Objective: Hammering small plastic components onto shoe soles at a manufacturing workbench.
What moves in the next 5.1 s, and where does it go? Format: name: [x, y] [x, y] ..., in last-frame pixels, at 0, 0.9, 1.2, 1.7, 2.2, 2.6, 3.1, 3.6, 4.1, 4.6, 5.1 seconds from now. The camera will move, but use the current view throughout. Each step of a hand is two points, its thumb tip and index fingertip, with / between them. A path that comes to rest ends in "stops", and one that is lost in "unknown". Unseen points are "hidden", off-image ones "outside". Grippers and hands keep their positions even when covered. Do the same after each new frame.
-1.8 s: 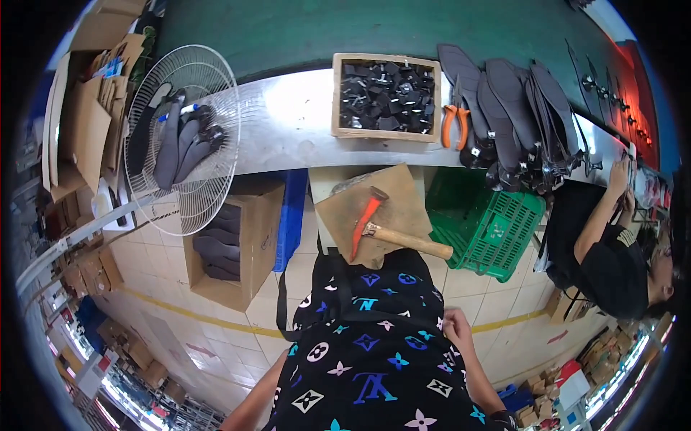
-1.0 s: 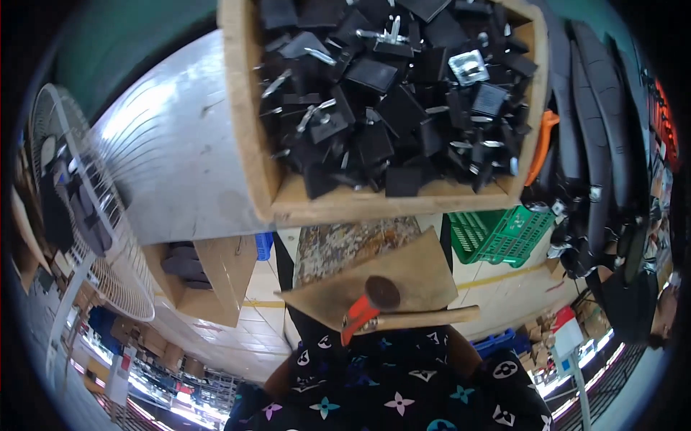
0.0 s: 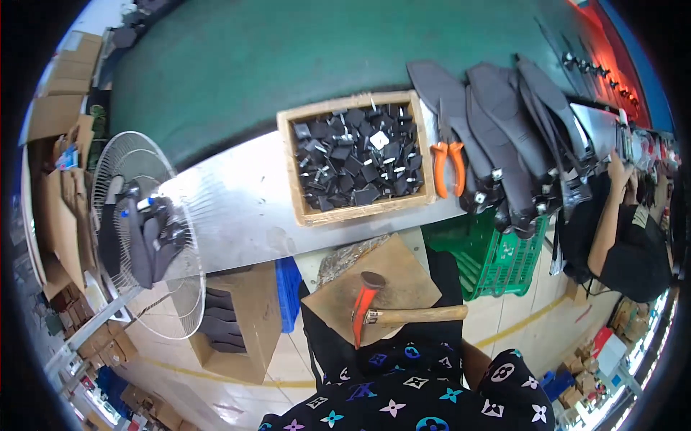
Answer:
red-headed hammer with wooden handle: [393, 316] [393, 316] [393, 316] [393, 316] [393, 316] [393, 316] [404, 279] [488, 322] [488, 329] [493, 319] [487, 345]
dark high-heeled shoe sole: hidden hidden hidden hidden [588, 221] outside outside [391, 359] stops
metal work stand with padded block: [367, 289] [367, 289] [367, 289] [375, 294] [379, 298] stops
left hand: [297, 323]/[304, 321] [301, 296]/[296, 291] [350, 307]/[314, 289] [364, 291]/[344, 272] [320, 320]/[307, 296] [412, 381]/[364, 399] [324, 388]/[308, 366] [361, 274]/[321, 255] [339, 137]/[339, 128] [339, 129]/[334, 123] [394, 334]/[394, 335]
right hand: [439, 319]/[435, 314] [473, 260]/[472, 255] [417, 320]/[422, 310] [426, 317]/[425, 315] [575, 193]/[580, 180] outside/[409, 430] [430, 299]/[436, 274] [474, 323]/[475, 321] [462, 327]/[459, 321] [468, 320]/[462, 314] [454, 344]/[451, 335]

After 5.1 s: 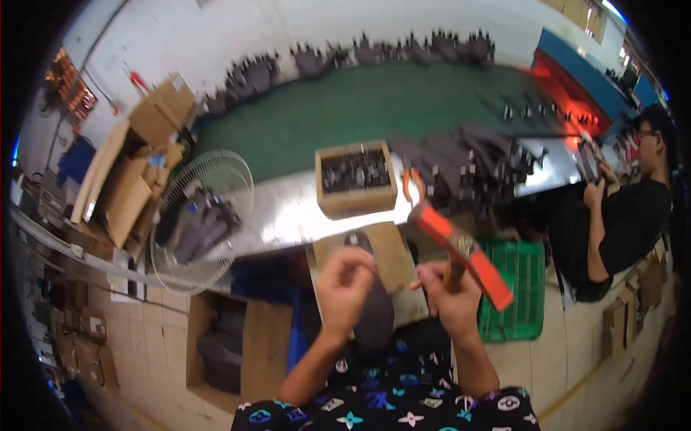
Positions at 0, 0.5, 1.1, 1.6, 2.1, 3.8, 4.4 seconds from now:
red-headed hammer with wooden handle: [456, 269] [503, 309] [489, 285] [487, 276] [459, 293] [374, 231] [358, 254]
small black heel tip with pin: hidden hidden [364, 165] [356, 171] [398, 316] [359, 244] hidden
left hand: [370, 265]/[369, 261] [365, 177]/[363, 169] [365, 172]/[364, 164] [361, 179]/[355, 166] [393, 334]/[397, 330] [361, 252]/[355, 239] [360, 257]/[353, 243]
right hand: [423, 272]/[420, 268] [474, 304]/[468, 304] [462, 284]/[459, 281] [460, 277]/[454, 270] [410, 318]/[406, 310] [368, 244]/[368, 234] [373, 254]/[367, 244]

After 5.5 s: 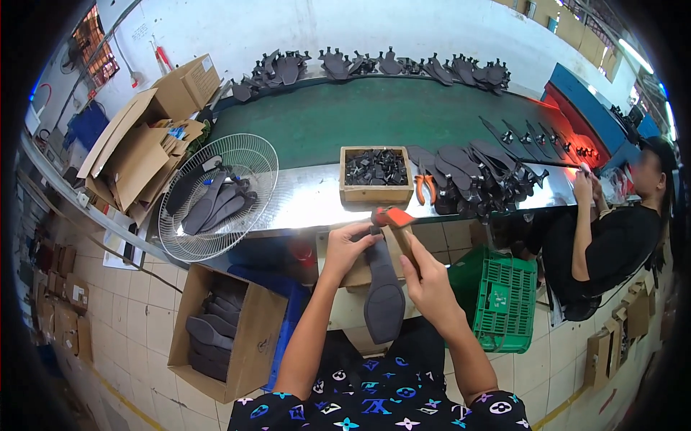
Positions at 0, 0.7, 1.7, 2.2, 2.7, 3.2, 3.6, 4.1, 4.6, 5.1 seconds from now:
red-headed hammer with wooden handle: [404, 237] [500, 265] [390, 261] stops
dark high-heeled shoe sole: [383, 284] [383, 286] [389, 410] outside outside [233, 174] [244, 175] stops
dark high-heeled shoe sole: hidden hidden hidden hidden hidden hidden hidden hidden [504, 160] [508, 146]
small black heel tip with pin: [375, 230] [375, 233] [409, 368] [417, 400] [416, 401] hidden hidden hidden hidden hidden
left hand: [374, 238]/[374, 227] [377, 254]/[362, 218] [401, 388]/[420, 391] [407, 423]/outside [412, 416]/[418, 426] [198, 257]/[192, 246] [311, 398]/[312, 398] [326, 373]/[325, 372] [291, 313]/[291, 307] [378, 280]/[379, 262]
right hand: [401, 262]/[406, 233] [450, 272]/[457, 239] [412, 384]/[393, 362] [431, 410]/[397, 409] [434, 412]/[396, 399] [487, 303]/[482, 306] [445, 370]/[440, 370] [453, 394]/[450, 392] [492, 173]/[502, 166] [520, 124]/[518, 131]

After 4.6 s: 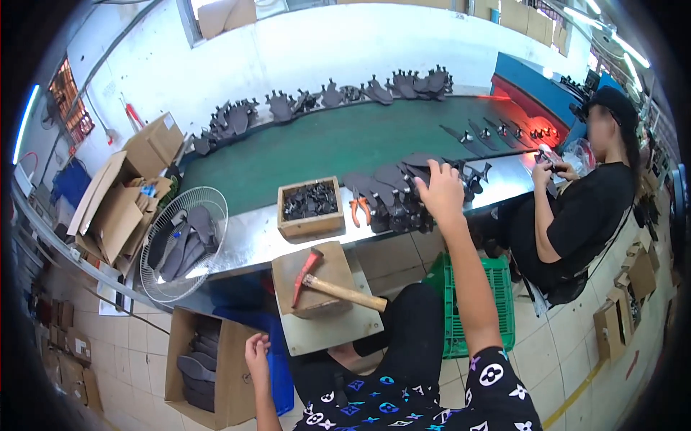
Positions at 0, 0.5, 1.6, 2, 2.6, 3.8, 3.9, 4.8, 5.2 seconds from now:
red-headed hammer with wooden handle: [329, 288] [329, 288] [329, 288] [329, 288] [479, 315] [387, 273] [376, 274] [319, 250] [307, 256]
dark high-heeled shoe sole: [430, 167] [419, 153] [279, 350] [303, 338] [289, 275] [289, 275] [289, 275] [328, 310] [330, 312]
small black heel tip with pin: hidden hidden hidden hidden hidden [333, 295] [332, 298] [312, 264] [312, 263]
left hand: [261, 341]/[261, 336] [308, 302]/[304, 286] [305, 342]/[294, 326] [307, 315]/[286, 296] [312, 237]/[290, 225] [329, 303]/[328, 289] [325, 301]/[321, 284] [319, 267]/[315, 257] [313, 268]/[310, 258]
right hand: [424, 182]/[436, 173] [433, 127]/[433, 135] [453, 316]/[449, 312] [361, 296]/[368, 273] [451, 319]/[451, 329] [344, 300]/[341, 290] [341, 303]/[339, 296] [320, 260]/[318, 251] [323, 267]/[321, 256]

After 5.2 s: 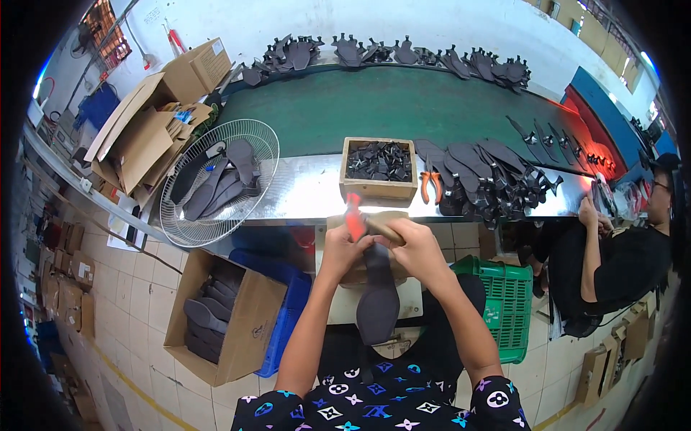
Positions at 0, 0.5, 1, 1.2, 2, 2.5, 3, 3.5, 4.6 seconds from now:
red-headed hammer with wooden handle: [374, 226] [400, 244] [458, 245] [412, 238] [393, 261] stops
dark high-heeled shoe sole: [378, 289] [379, 286] [379, 287] [381, 287] [393, 389] [343, 284] [244, 146] stops
small black heel tip with pin: [373, 233] [373, 230] [375, 233] [375, 233] [412, 347] hidden hidden hidden hidden
left hand: [372, 238]/[369, 226] [375, 239]/[374, 227] [376, 251]/[352, 204] [380, 250]/[372, 224] [410, 362]/[421, 379] [279, 240]/[300, 243] [304, 265]/[314, 266] [322, 291]/[336, 293] [308, 262]/[312, 256]
right hand: [388, 242]/[389, 229] [405, 273]/[413, 242] [426, 278]/[437, 239] [417, 262]/[423, 234] [419, 352]/[401, 348] [429, 321]/[416, 324] [417, 269]/[412, 276] [425, 274]/[415, 281] [455, 254]/[454, 244]

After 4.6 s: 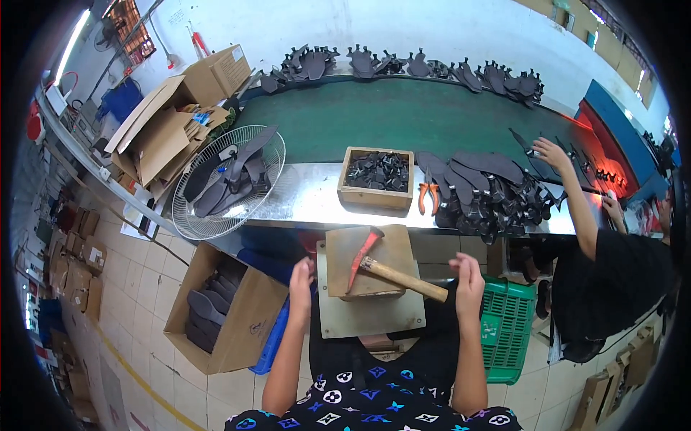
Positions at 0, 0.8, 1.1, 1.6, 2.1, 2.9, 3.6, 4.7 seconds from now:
red-headed hammer with wooden handle: [389, 273] [519, 363] [498, 379] [482, 365] [484, 318] [441, 280] [378, 241] [457, 267]
dark high-heeled shoe sole: hidden [523, 168] [477, 170] [370, 286] [370, 286] [370, 286] [380, 302] [380, 297]
small black heel tip with pin: hidden hidden hidden hidden [387, 172] [394, 289] [361, 250] [375, 245]
left hand: [301, 265]/[306, 260] [498, 159]/[488, 157] [389, 108]/[386, 98] [382, 213]/[381, 195] [387, 174]/[387, 175] [380, 273]/[372, 256] [374, 253]/[371, 239] [376, 259]/[361, 224]
right hand: [446, 266]/[448, 256] [494, 355]/[484, 364] [476, 356]/[478, 363] [445, 347]/[446, 349] [457, 307]/[450, 303] [400, 290]/[401, 283] [388, 251]/[382, 235] [415, 299]/[423, 266]

